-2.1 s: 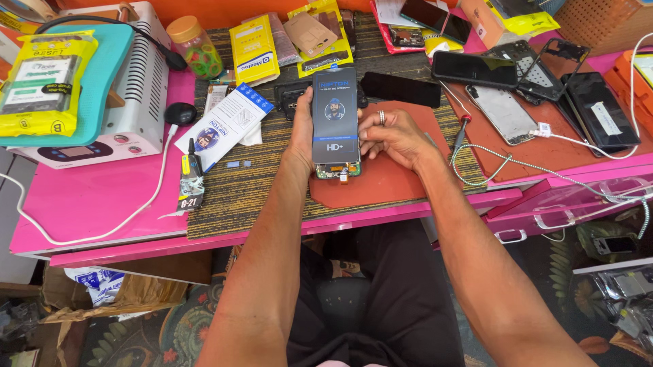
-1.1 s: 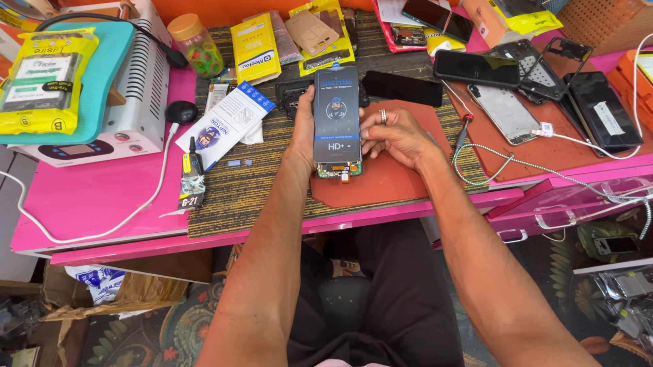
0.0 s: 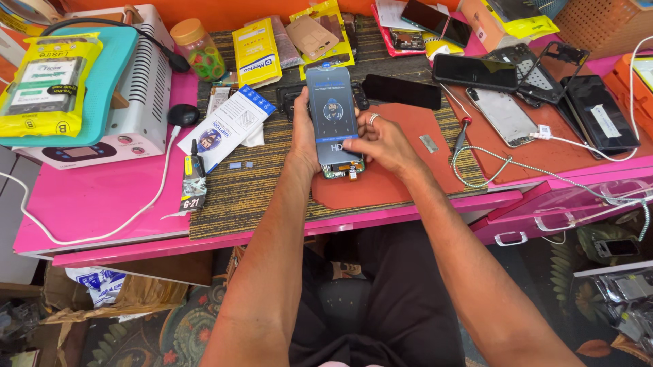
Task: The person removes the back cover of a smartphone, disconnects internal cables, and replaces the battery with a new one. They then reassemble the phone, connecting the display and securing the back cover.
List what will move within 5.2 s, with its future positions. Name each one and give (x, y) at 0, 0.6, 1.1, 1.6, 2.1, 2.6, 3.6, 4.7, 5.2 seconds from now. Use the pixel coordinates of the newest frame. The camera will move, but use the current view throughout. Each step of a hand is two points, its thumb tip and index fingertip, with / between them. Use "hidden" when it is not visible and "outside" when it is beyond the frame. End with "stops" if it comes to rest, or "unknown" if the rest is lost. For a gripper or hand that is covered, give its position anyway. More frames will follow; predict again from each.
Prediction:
phone display panel with HD+ film: (333, 115) (334, 115) (337, 114) (337, 113) (336, 113) (336, 113) (337, 114) (356, 114) (391, 122)
opened phone body with exposed battery: (341, 169) (339, 171) (339, 170) (337, 171) (338, 170) (338, 170) (337, 171) (340, 140) (337, 135)
left hand: (302, 86)/(349, 98) (305, 86)/(345, 91) (309, 84)/(350, 91) (308, 84)/(350, 91) (308, 84)/(350, 93) (307, 85)/(348, 94) (309, 86)/(346, 89) (342, 82)/(360, 97) (336, 106)/(351, 110)
right hand: (347, 143)/(351, 133) (346, 143)/(348, 113) (340, 143)/(336, 114) (343, 151)/(335, 124) (355, 144)/(351, 125) (358, 147)/(351, 131) (353, 158)/(351, 115) (352, 127)/(373, 97) (408, 116)/(373, 109)

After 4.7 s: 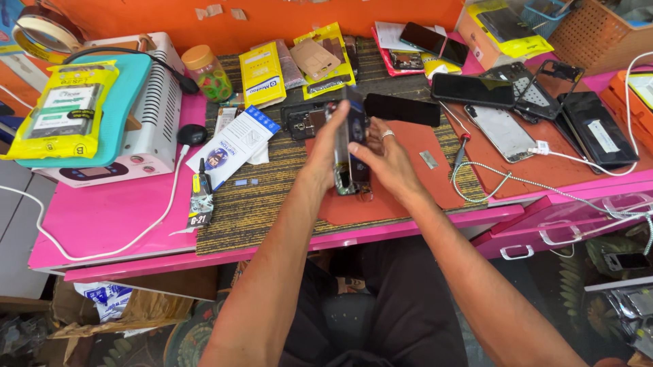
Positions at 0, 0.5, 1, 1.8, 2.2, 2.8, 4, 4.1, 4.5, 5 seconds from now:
phone display panel with HD+ film: (356, 133) (390, 140) (402, 128) (399, 128) (404, 135) (412, 134) (407, 137) stops
opened phone body with exposed battery: (342, 158) (339, 153) (338, 162) (340, 170) (352, 170) (355, 180) stops
left hand: (342, 103)/(360, 116) (337, 126)/(352, 129) (338, 147)/(347, 141) (339, 158)/(352, 144) (353, 154)/(355, 143) (347, 157)/(352, 145) (336, 171)/(329, 160) (334, 169)/(329, 161) (331, 167)/(326, 162) (336, 186)/(332, 178)
right hand: (353, 146)/(372, 117) (406, 135)/(373, 128) (427, 130)/(395, 106) (426, 138)/(391, 108) (413, 127)/(404, 124) (417, 132)/(406, 115) (414, 134)/(403, 118) stops

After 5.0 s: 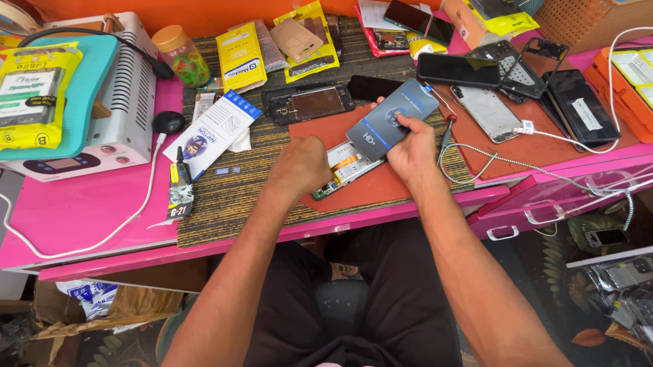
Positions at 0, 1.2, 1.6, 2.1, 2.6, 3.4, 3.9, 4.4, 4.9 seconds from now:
phone display panel with HD+ film: (392, 119) (394, 121) (398, 118) (366, 86) (217, 115) (228, 131) stops
left hand: (321, 172)/(316, 164) (329, 172)/(324, 161) (342, 160)/(328, 153) (333, 115)/(331, 109) (200, 124)/(188, 120) (346, 201)/(318, 155) (334, 193)/(321, 154) stops
right hand: (399, 116)/(386, 100) (401, 117)/(389, 101) (404, 113)/(395, 98) (375, 81)/(380, 67) (366, 142)/(363, 126) (359, 150)/(352, 142) (352, 147)/(348, 144) (346, 143)/(347, 142) (374, 125)/(371, 121)

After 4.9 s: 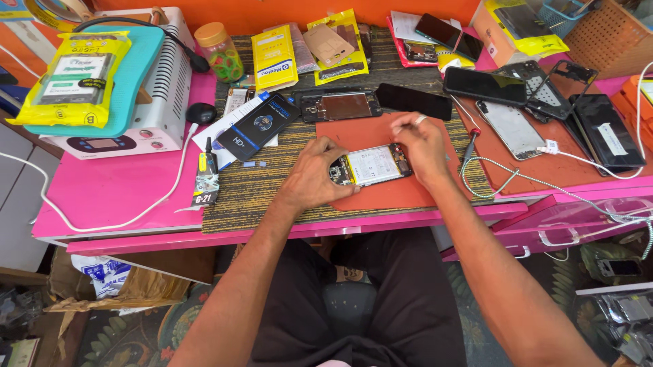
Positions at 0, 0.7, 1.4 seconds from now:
left hand: (353, 192)/(346, 152) (350, 191)/(345, 150) (378, 188)/(365, 145)
right hand: (397, 132)/(395, 128) (389, 142)/(385, 139) (393, 137)/(388, 134)

